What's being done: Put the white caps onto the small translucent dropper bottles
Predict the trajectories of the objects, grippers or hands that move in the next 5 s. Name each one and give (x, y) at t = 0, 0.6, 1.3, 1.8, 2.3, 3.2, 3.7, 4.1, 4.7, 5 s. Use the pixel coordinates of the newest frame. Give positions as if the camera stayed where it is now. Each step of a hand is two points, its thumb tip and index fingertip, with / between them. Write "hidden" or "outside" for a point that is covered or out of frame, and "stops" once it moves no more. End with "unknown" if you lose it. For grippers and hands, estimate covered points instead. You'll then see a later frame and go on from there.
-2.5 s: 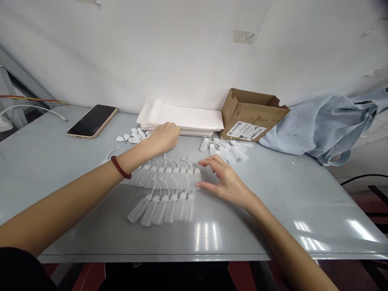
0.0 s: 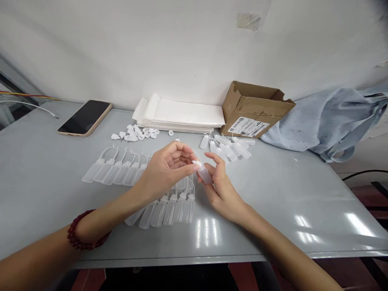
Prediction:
small translucent dropper bottle: (205, 175) (208, 177) (208, 183) (208, 185) (208, 183) (206, 172) (205, 175) (224, 144) hidden hidden
white needle-tip cap: (197, 166) (199, 171) (200, 178) (199, 180) (201, 180) (195, 169) (195, 171) (216, 138) hidden hidden
left hand: (200, 165)/(194, 157) (198, 170)/(204, 167) (200, 180)/(204, 180) (201, 183)/(200, 185) (203, 179)/(198, 188) (197, 168)/(192, 179) (198, 174)/(199, 178) (178, 148)/(183, 145) (181, 144)/(181, 150) (173, 146)/(178, 147)
right hand: (207, 187)/(202, 156) (205, 169)/(204, 181) (202, 172)/(207, 186) (203, 176)/(207, 188) (206, 173)/(216, 191) (206, 173)/(197, 178) (205, 166)/(205, 184) (226, 148)/(221, 147) (218, 156)/(216, 152) (190, 220)/(194, 196)

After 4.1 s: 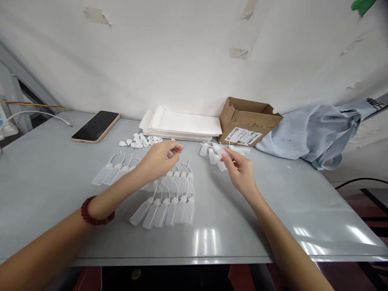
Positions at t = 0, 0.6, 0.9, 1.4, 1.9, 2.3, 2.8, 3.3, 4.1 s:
small translucent dropper bottle: (189, 211) (189, 211) (189, 211) (189, 211) (197, 196) (208, 182) (206, 183) (206, 185) (205, 192)
white needle-tip cap: (176, 148) (175, 149) (174, 149) (177, 152) (181, 155) (192, 169) (196, 175) (196, 181) (196, 185)
left hand: (180, 154)/(184, 152) (182, 151)/(182, 156) (175, 153)/(179, 154) (176, 156)/(180, 158) (181, 159)/(183, 150) (195, 171)/(197, 167) (199, 179)/(199, 175) (201, 184)/(198, 182) (200, 188)/(198, 190)
right hand: (222, 155)/(218, 154) (216, 162)/(214, 158) (190, 220)/(193, 199) (188, 232)/(193, 203) (198, 210)/(195, 182) (210, 192)/(203, 175) (203, 181)/(200, 178) (202, 187)/(201, 177) (203, 186)/(199, 187)

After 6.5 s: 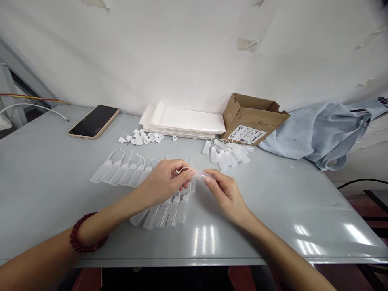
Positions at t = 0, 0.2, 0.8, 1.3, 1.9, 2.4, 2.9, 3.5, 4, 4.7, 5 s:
small translucent dropper bottle: (205, 177) (204, 178) (229, 149) hidden hidden hidden hidden hidden hidden hidden hidden
small translucent dropper bottle: (182, 210) (182, 210) (182, 210) (182, 210) (182, 210) (182, 210) (187, 209) (207, 187) stops
white needle-tip cap: (195, 173) (195, 175) (223, 143) hidden hidden hidden hidden hidden hidden hidden hidden
white needle-tip cap: (175, 137) (175, 137) (175, 137) (174, 143) (174, 150) (178, 154) (180, 158) (191, 176) (195, 182) stops
left hand: (196, 170)/(191, 182) (197, 174)/(194, 182) (177, 151)/(178, 151) (170, 140)/(170, 146) (175, 153)/(173, 151) (178, 157)/(176, 156) (181, 160)/(178, 159) (197, 182)/(198, 178) (200, 185)/(202, 187) (202, 189)/(198, 186) (202, 186)/(201, 185)
right hand: (206, 177)/(199, 181) (206, 174)/(204, 187) (233, 151)/(228, 150) (217, 165)/(212, 161) (190, 202)/(192, 178) (180, 231)/(184, 195) (185, 225)/(187, 194) (211, 197)/(203, 182) (202, 185)/(201, 174) (202, 188)/(200, 185) (204, 184)/(199, 187)

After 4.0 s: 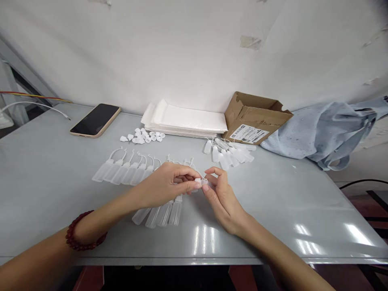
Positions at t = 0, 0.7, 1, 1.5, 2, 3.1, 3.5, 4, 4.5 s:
white needle-tip cap: (198, 181) (199, 183) (200, 181) (201, 187) stops
left hand: (202, 185)/(204, 186) (204, 189)/(200, 186) (205, 185)/(203, 184) (202, 189)/(206, 189) (205, 187)/(201, 189) (202, 188)/(202, 194) (203, 189)/(199, 197) (204, 190)/(194, 199) (203, 189)/(200, 196)
right hand: (204, 184)/(203, 174) (204, 187)/(202, 185) (206, 183)/(201, 186) (206, 188)/(204, 194) (206, 189)/(205, 193) (205, 187)/(207, 189) stops

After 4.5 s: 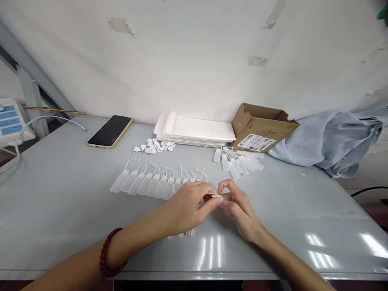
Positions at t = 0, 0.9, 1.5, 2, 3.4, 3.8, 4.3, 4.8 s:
small translucent dropper bottle: (224, 201) (234, 174) (245, 156) (241, 158) hidden hidden hidden hidden
small translucent dropper bottle: (190, 232) (190, 232) (190, 232) (190, 232) (190, 232) (195, 224) (213, 192) (210, 193)
white needle-tip cap: (218, 197) (228, 167) (241, 149) hidden hidden hidden hidden hidden
white needle-tip cap: (137, 149) (137, 149) (137, 149) hidden (152, 144) (157, 145) (209, 180) (210, 181)
left hand: (219, 199)/(216, 206) (193, 168)/(194, 172) (135, 150)/(140, 148) unknown
right hand: (220, 199)/(222, 198) (234, 174)/(234, 174) (242, 161)/(243, 150) (241, 162)/(238, 155) (189, 241)/(191, 209) (192, 240)/(193, 210) (208, 203)/(212, 184) (207, 202)/(210, 183)

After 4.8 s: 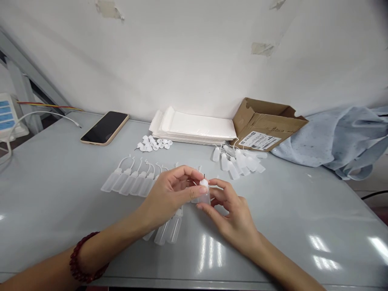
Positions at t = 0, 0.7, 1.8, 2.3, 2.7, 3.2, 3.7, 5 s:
white needle-tip cap: (204, 184) (202, 185) (200, 187) (198, 191) (198, 190) (199, 190) stops
left hand: (208, 187)/(204, 182) (202, 184)/(206, 182) (202, 186)/(199, 189) (198, 195)/(202, 192) (202, 186)/(199, 190) (201, 187)/(194, 197) (200, 191)/(191, 202) (201, 192)/(199, 199)
right hand: (202, 204)/(207, 184) (203, 205)/(207, 188) (205, 205)/(205, 188) (204, 204)/(202, 188) (204, 204)/(202, 187) (207, 205)/(203, 186) (209, 204)/(207, 181) (213, 199)/(208, 189)

